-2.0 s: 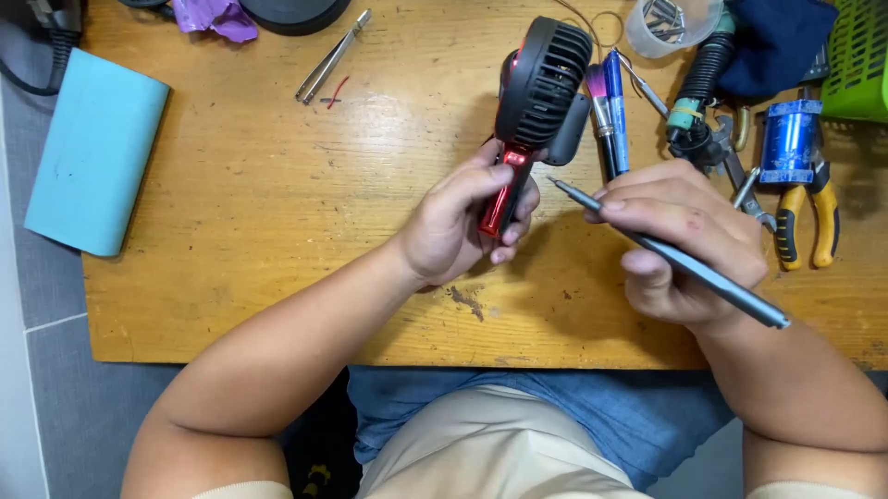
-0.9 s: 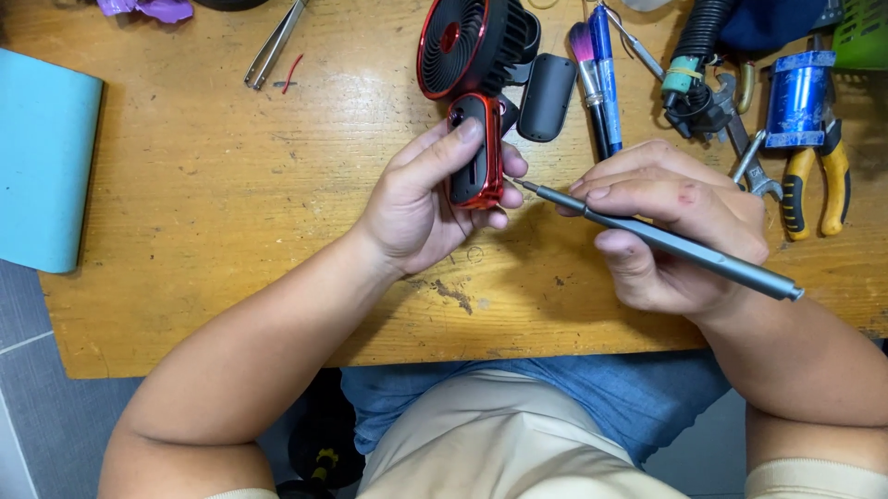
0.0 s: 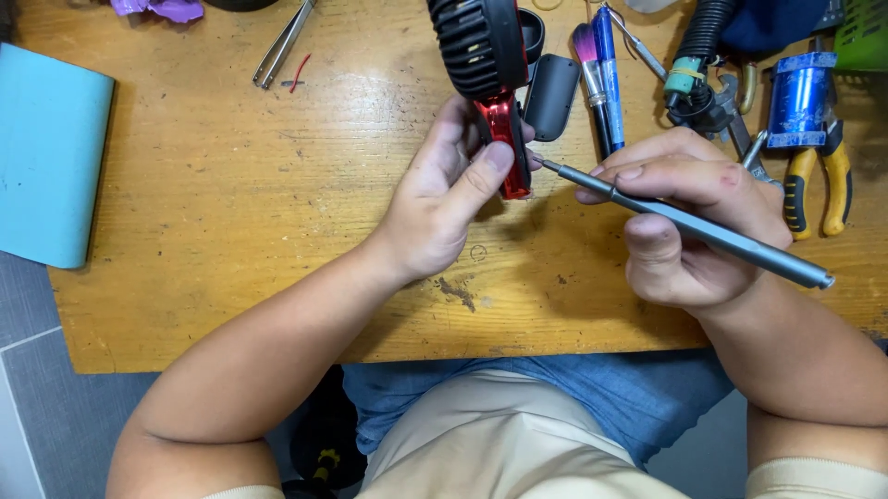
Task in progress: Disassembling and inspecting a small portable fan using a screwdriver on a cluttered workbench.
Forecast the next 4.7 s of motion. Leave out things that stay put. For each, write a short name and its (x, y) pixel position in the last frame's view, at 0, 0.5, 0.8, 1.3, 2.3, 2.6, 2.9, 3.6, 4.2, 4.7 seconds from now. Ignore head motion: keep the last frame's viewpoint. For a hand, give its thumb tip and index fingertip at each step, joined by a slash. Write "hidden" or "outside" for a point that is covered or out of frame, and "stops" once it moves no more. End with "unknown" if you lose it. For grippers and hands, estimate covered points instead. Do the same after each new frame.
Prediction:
black and red portable fan: (487, 78) (480, 98) (482, 99) (503, 101) (519, 87) (519, 86) (506, 81) (487, 77) (492, 80) (489, 67)
gray precision screwdriver: (684, 222) (650, 222) (637, 232) (642, 233) (650, 222) (652, 216) (637, 223) (647, 236) (646, 230) (648, 225)
left hand: (502, 153)/(507, 93) (521, 172)/(502, 106) (522, 169)/(501, 107) (527, 172)/(501, 121) (529, 185)/(510, 119) (531, 184)/(512, 117) (519, 174)/(503, 115) (504, 160)/(494, 105) (505, 159)/(495, 101) (499, 150)/(495, 92)
right hand: (635, 223)/(623, 176) (596, 222)/(594, 181) (589, 216)/(584, 188) (573, 223)/(574, 189) (576, 220)/(588, 179) (580, 217)/(594, 177) (572, 222)/(586, 179) (581, 229)/(580, 194) (574, 225)/(583, 190) (583, 213)/(581, 188)

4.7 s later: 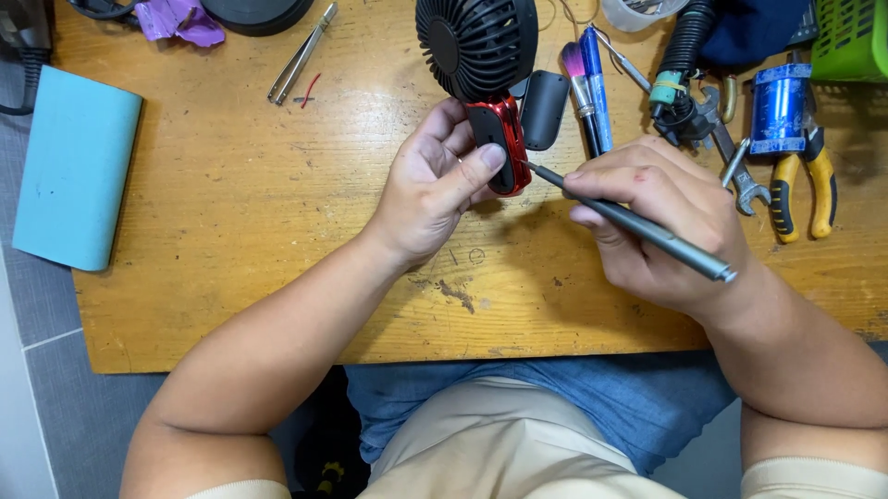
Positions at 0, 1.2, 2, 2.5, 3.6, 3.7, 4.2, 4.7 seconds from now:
black and red portable fan: (484, 80) (480, 72) (434, 78) (443, 86) (441, 82) (444, 84) (448, 87) (453, 88)
gray precision screwdriver: (631, 220) (654, 209) (630, 255) (605, 259) (632, 255) (624, 255) (607, 259) (616, 260)
left hand: (495, 156)/(490, 103) (491, 152)/(494, 95) (468, 130)/(490, 88) (460, 132)/(500, 98) (439, 120)/(502, 98) (435, 122)/(502, 103) (445, 125)/(504, 107) (450, 128)/(508, 106)
right hand: (571, 210)/(569, 187) (578, 209)/(592, 180) (575, 244)/(576, 215) (563, 243)/(559, 225) (582, 237)/(584, 214) (576, 234)/(574, 215) (559, 238)/(557, 220) (559, 235)/(567, 215)

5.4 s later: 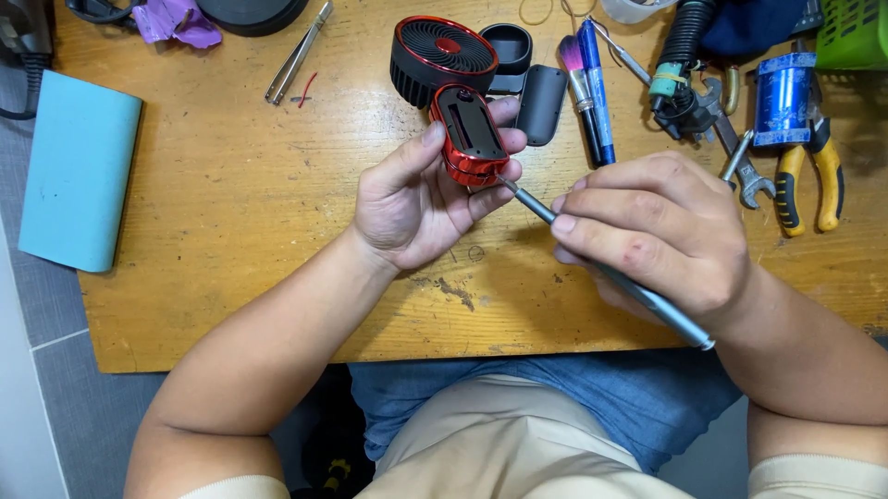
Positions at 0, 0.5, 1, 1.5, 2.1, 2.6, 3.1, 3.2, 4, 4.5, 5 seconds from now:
black and red portable fan: (452, 89) (450, 96) (432, 95) (425, 78) (416, 71) (439, 83) (460, 102) (462, 102) (495, 144) stops
gray precision screwdriver: (605, 262) (595, 271) (570, 269) (583, 254) (612, 219) (647, 188) (682, 206) (682, 205) (701, 241) (694, 235) (689, 207)
left hand: (442, 132)/(508, 107) (440, 143)/(510, 112) (452, 145)/(494, 117) (460, 128)/(481, 92) (454, 120)/(490, 103) (461, 148)/(491, 107) (472, 172)/(508, 129) (475, 176)/(508, 133) (486, 232)/(533, 194) (496, 225)/(530, 188) (496, 218)/(526, 179)
right hand: (561, 244)/(554, 228) (559, 247)/(549, 237) (526, 249)/(533, 231) (544, 232)/(537, 218) (561, 219)/(560, 185) (597, 194)/(598, 156) (615, 214)/(596, 186) (613, 214)/(597, 183) (620, 245)/(613, 197) (612, 230)/(603, 196) (604, 201)/(596, 177)

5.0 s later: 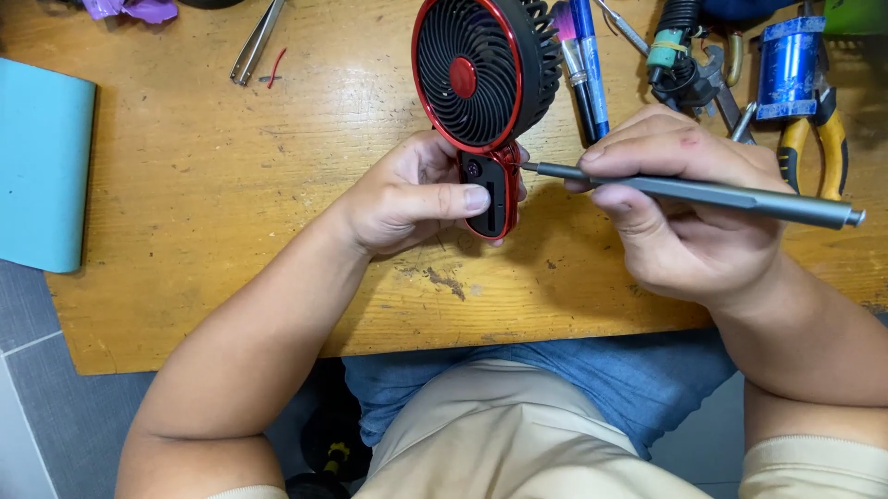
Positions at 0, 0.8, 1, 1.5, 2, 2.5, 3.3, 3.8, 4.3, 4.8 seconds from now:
black and red portable fan: (483, 119) (470, 110) (471, 107) (480, 103) (464, 94) (457, 87) (466, 86) (455, 80) (453, 80) (467, 86)
gray precision screwdriver: (690, 191) (681, 217) (679, 219) (677, 201) (666, 218) (662, 231) (674, 213) (665, 218) (668, 226) (675, 220)
left hand: (482, 205)/(515, 161) (471, 195)/(510, 154) (473, 194)/(511, 153) (477, 195)/(515, 154) (468, 186)/(505, 144) (464, 179)/(505, 134) (471, 180)/(508, 139) (464, 169)/(502, 122) (465, 168)/(503, 120) (471, 173)/(507, 127)
right hand: (598, 186)/(589, 159) (593, 220)/(588, 177) (590, 222)/(585, 179) (586, 214)/(590, 169) (591, 222)/(583, 182) (580, 239)/(573, 195) (575, 239)/(584, 192) (568, 244)/(574, 198) (582, 231)/(578, 187) (573, 240)/(584, 190)

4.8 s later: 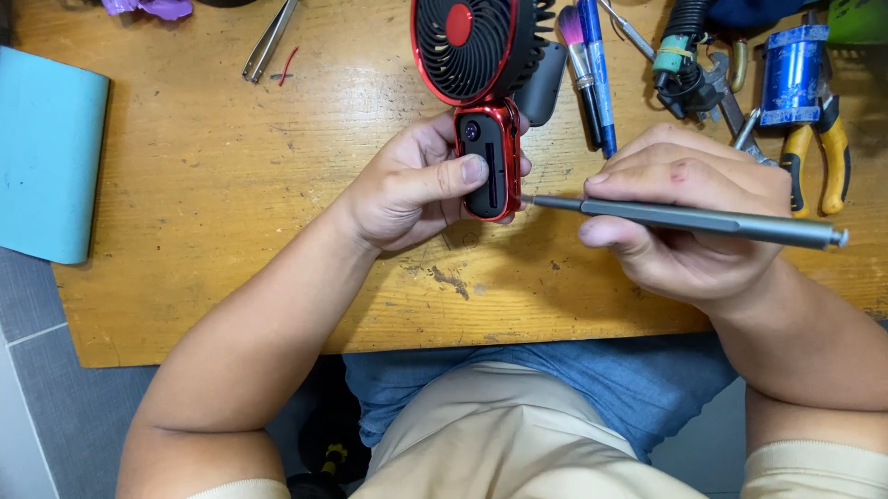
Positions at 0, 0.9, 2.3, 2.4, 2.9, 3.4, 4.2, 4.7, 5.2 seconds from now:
black and red portable fan: (479, 86) (457, 71) (432, 74) (437, 73) (427, 65) (437, 106) (460, 130) (489, 143) (488, 151)
gray precision screwdriver: (683, 219) (655, 244) (607, 146) (604, 146) (605, 153) (629, 171) (612, 152) stops
left hand: (481, 171)/(516, 127) (469, 139)/(501, 109) (510, 163)/(511, 108) (513, 164)/(521, 122) (489, 162)/(508, 149) (522, 213)/(525, 170) (495, 192)/(502, 163) (513, 193)/(520, 168) (512, 197)/(514, 173)
right hand: (582, 237)/(593, 189) (569, 245)/(570, 202) (530, 182)/(562, 119) (531, 187)/(560, 123) (534, 203)/(564, 141) (545, 244)/(596, 164) (544, 197)/(574, 138) (548, 196)/(575, 136) (545, 199)/(580, 149)

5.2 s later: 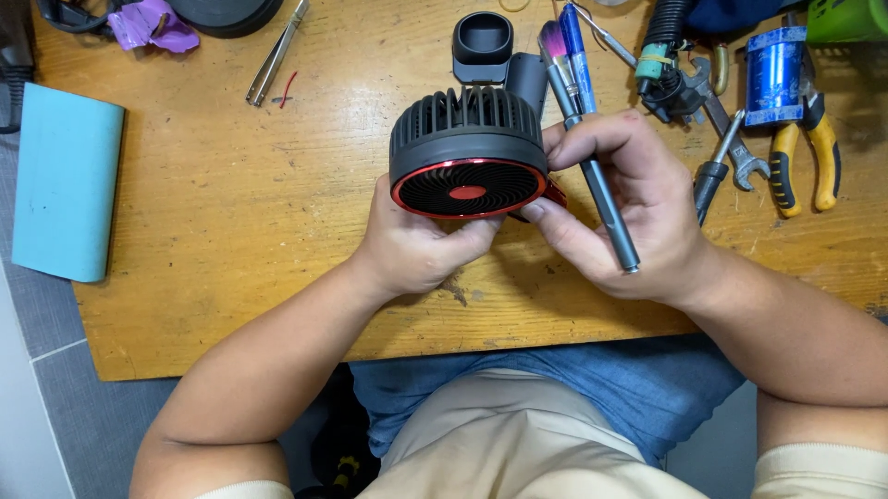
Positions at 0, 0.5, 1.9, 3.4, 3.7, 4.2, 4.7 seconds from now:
black and red portable fan: (476, 164) (455, 144) (461, 110) (476, 109) (461, 104) (386, 83) (384, 88)
gray precision screwdriver: (588, 164) (586, 158) (576, 146) (568, 144) (570, 138) (623, 239) (582, 248)
left hand: (502, 206)/(503, 183) (494, 195)/(489, 154) (507, 192)/(517, 158) (511, 204)/(507, 150) (503, 195)/(491, 130) (431, 128)/(442, 102) (434, 128)/(455, 110)
right hand: (533, 207)/(562, 158) (522, 206)/(555, 143) (522, 201)/(542, 124) (523, 221)/(535, 135) (523, 217)/(538, 121) (567, 243)/(561, 199) (527, 247)/(533, 204)

